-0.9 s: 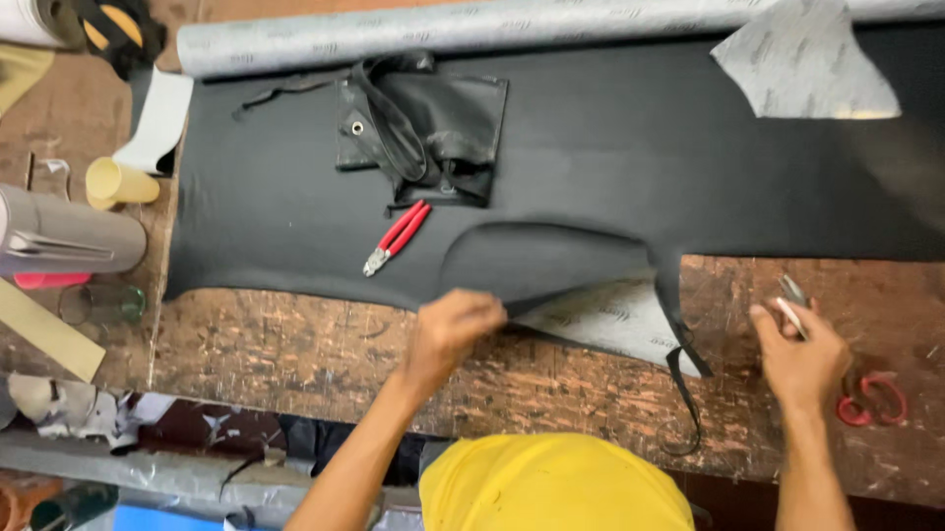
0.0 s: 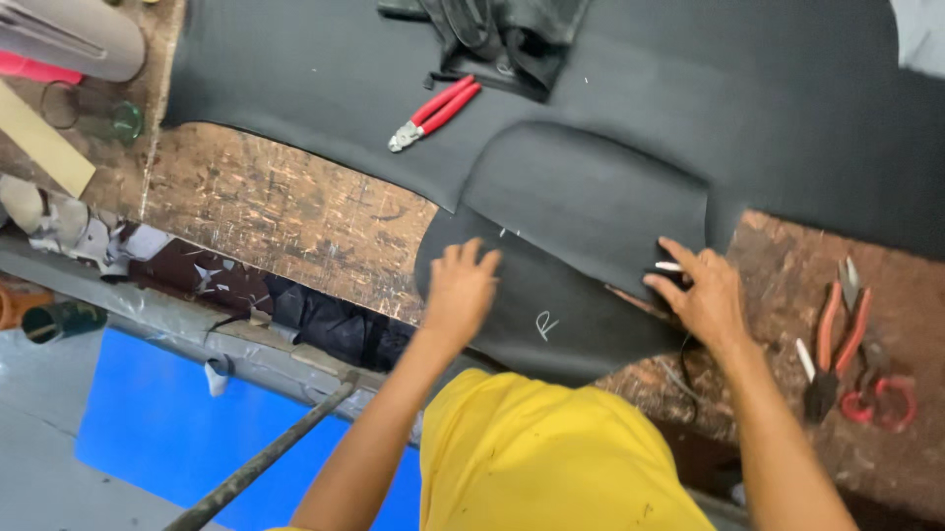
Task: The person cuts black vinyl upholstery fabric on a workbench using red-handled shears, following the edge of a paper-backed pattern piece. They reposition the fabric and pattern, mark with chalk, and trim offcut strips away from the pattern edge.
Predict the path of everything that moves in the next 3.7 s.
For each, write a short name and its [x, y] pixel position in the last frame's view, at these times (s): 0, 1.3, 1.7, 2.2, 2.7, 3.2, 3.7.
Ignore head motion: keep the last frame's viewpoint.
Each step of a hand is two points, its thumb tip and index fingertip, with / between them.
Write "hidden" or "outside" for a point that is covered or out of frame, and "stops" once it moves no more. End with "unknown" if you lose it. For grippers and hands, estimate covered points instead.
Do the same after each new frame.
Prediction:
black vinyl pattern piece marked R: [532, 310] [519, 309] [519, 309] [519, 309] [519, 309] [560, 290] hidden
white chalk stick: [667, 267] [603, 193] [573, 193] [616, 200] [761, 353] [849, 412] [891, 409]
left hand: [489, 294]/[495, 255] [578, 257]/[564, 194] [577, 257]/[558, 191] [574, 255]/[553, 189] [563, 287]/[589, 220] [548, 250]/[565, 235] unknown
right hand: [651, 275]/[664, 242] [612, 196]/[603, 188] [580, 195]/[574, 189] [619, 201]/[618, 192] [761, 354]/[768, 342] [845, 405]/[858, 403] [891, 406]/[904, 405]

